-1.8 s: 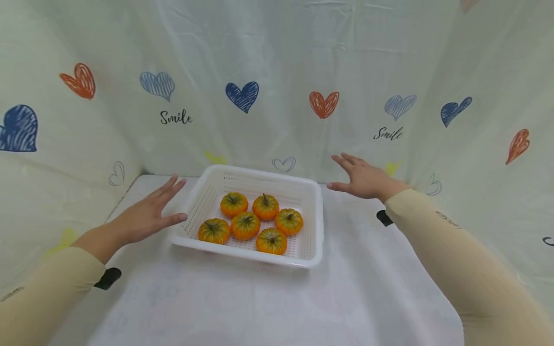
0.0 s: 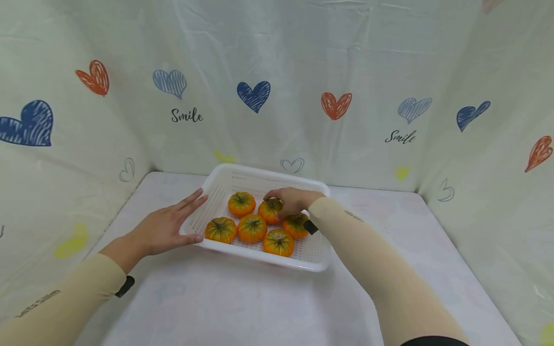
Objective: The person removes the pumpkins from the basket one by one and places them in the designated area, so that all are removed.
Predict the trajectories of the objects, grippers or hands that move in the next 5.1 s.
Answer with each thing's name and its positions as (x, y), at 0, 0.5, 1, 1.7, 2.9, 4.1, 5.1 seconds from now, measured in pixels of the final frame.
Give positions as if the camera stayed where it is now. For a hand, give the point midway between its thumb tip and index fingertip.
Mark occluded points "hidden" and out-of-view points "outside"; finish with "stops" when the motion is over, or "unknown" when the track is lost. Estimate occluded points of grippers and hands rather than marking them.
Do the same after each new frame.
small orange pumpkin: (271, 210) (270, 208) (270, 199) (314, 166) (346, 203) stops
right hand: (266, 212) (265, 209) (264, 199) (312, 164) (345, 201) (347, 202) (349, 169)

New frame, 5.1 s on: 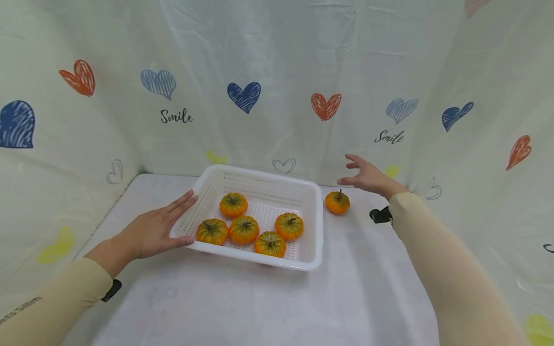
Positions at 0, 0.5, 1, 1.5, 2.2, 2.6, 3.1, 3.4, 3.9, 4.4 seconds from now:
small orange pumpkin: (233, 205) (233, 205) (233, 205) (231, 204) (233, 204) (236, 203) (248, 191) (257, 184) (276, 185) (295, 180)
right hand: (340, 169) (265, 171) (231, 195) (227, 204) (229, 204) (231, 202) (242, 192) (251, 184) (269, 184) (290, 179)

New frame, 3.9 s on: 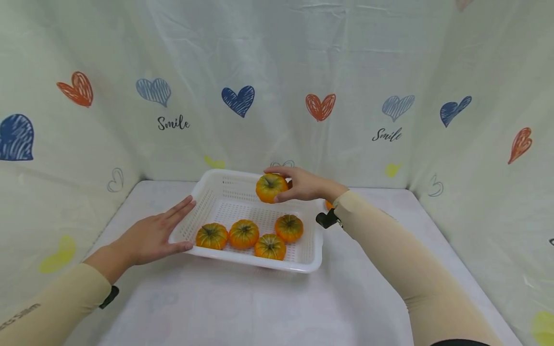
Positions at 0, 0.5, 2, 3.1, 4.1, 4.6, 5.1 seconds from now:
small orange pumpkin: (272, 187) (291, 182) (366, 199) (360, 201) stops
right hand: (266, 186) (287, 181) (366, 198) (362, 200) (370, 195) (325, 160) (247, 188)

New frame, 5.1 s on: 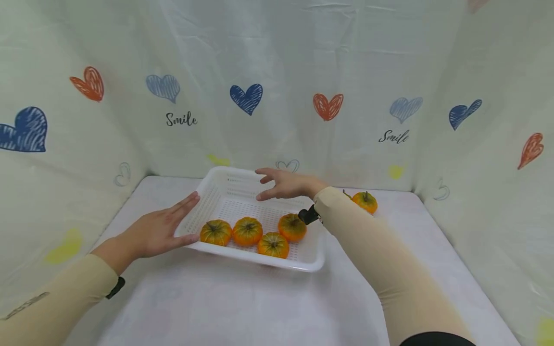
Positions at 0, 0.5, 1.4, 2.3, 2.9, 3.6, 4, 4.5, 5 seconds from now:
small orange pumpkin: (247, 232) (247, 232) (246, 232) (245, 232) (246, 231) (247, 226) (248, 215) (278, 191) (340, 182)
right hand: (253, 186) (244, 217) (240, 231) (239, 233) (239, 233) (241, 229) (243, 217) (274, 191) (339, 182)

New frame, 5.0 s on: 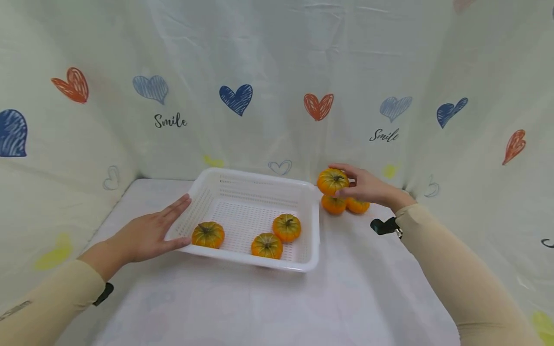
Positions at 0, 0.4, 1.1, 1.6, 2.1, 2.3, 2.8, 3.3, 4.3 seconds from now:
small orange pumpkin: (332, 182) (366, 187) (383, 202) (380, 201) stops
right hand: (331, 181) (367, 184) (388, 200) (384, 200) (384, 203) (383, 204) (384, 206) (392, 208) (257, 175)

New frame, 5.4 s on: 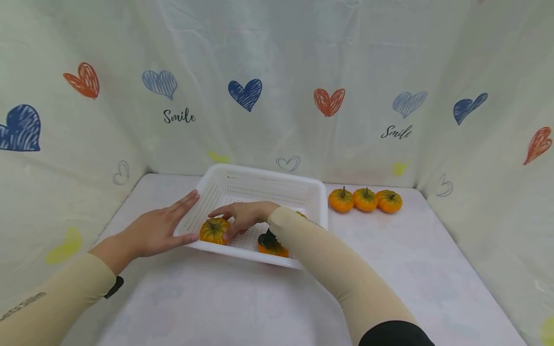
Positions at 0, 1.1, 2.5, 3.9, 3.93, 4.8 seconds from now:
small orange pumpkin: (215, 231) (216, 229) (280, 180) (350, 220) (350, 221) (346, 222)
right hand: (211, 230) (211, 230) (277, 179) (351, 219) (351, 219) (349, 222)

